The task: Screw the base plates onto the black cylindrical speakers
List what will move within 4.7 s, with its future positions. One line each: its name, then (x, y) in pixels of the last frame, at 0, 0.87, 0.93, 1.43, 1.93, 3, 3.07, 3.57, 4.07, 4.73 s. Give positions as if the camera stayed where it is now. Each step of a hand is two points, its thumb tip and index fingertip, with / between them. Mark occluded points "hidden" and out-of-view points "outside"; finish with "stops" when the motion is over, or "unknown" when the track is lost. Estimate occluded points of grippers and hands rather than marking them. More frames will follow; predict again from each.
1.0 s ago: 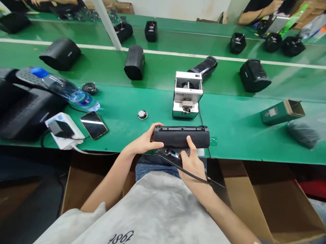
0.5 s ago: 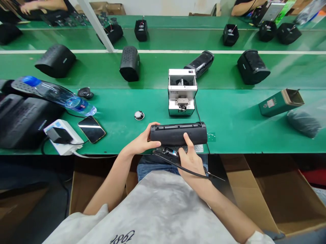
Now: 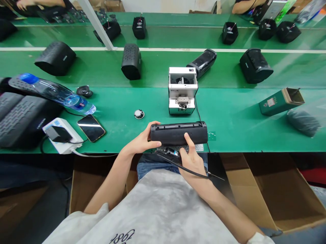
black electric screwdriver: (171, 153) (172, 154) (172, 154) (194, 137) (297, 52) (202, 42) (205, 33) (134, 52) (167, 35) (203, 18)
left hand: (163, 143)/(160, 125) (163, 144)/(160, 124) (163, 144)/(160, 125) (167, 148)/(163, 123) stops

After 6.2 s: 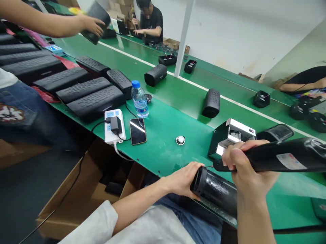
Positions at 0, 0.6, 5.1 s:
black cylindrical speaker: (216, 192) (222, 190) (228, 196)
black electric screwdriver: (273, 157) outside hidden
left hand: (201, 205)/(207, 169) (202, 197)/(208, 167) (201, 203)/(207, 167)
right hand: (231, 147)/(244, 150) (305, 158)/outside unknown

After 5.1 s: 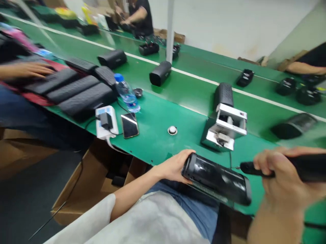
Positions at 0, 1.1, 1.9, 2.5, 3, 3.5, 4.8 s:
black cylindrical speaker: (216, 178) (213, 176) (213, 175) (211, 177) (212, 177) (213, 177) (210, 178)
black electric screwdriver: hidden (324, 113) outside outside outside outside hidden
left hand: (192, 187)/(197, 154) (191, 181)/(197, 152) (191, 180)/(197, 152) (189, 179)/(196, 153) (189, 179)/(196, 152) (190, 181)/(198, 152) (194, 190)/(196, 148)

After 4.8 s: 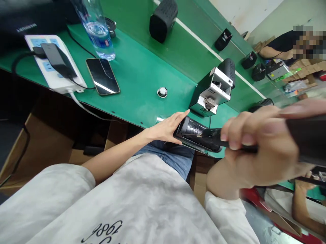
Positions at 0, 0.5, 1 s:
black electric screwdriver: hidden (217, 128) outside

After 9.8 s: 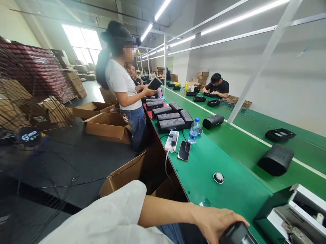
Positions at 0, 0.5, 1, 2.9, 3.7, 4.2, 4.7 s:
black cylindrical speaker: (238, 236) outside (231, 146) (259, 152) stops
black cylindrical speaker: (276, 159) (276, 159) (276, 159) (275, 140) outside outside outside
left hand: outside/(249, 225) outside/(243, 221) (227, 152)/(216, 139) (259, 153)/(276, 129) (240, 239)/outside outside/(259, 232) outside/(253, 217)

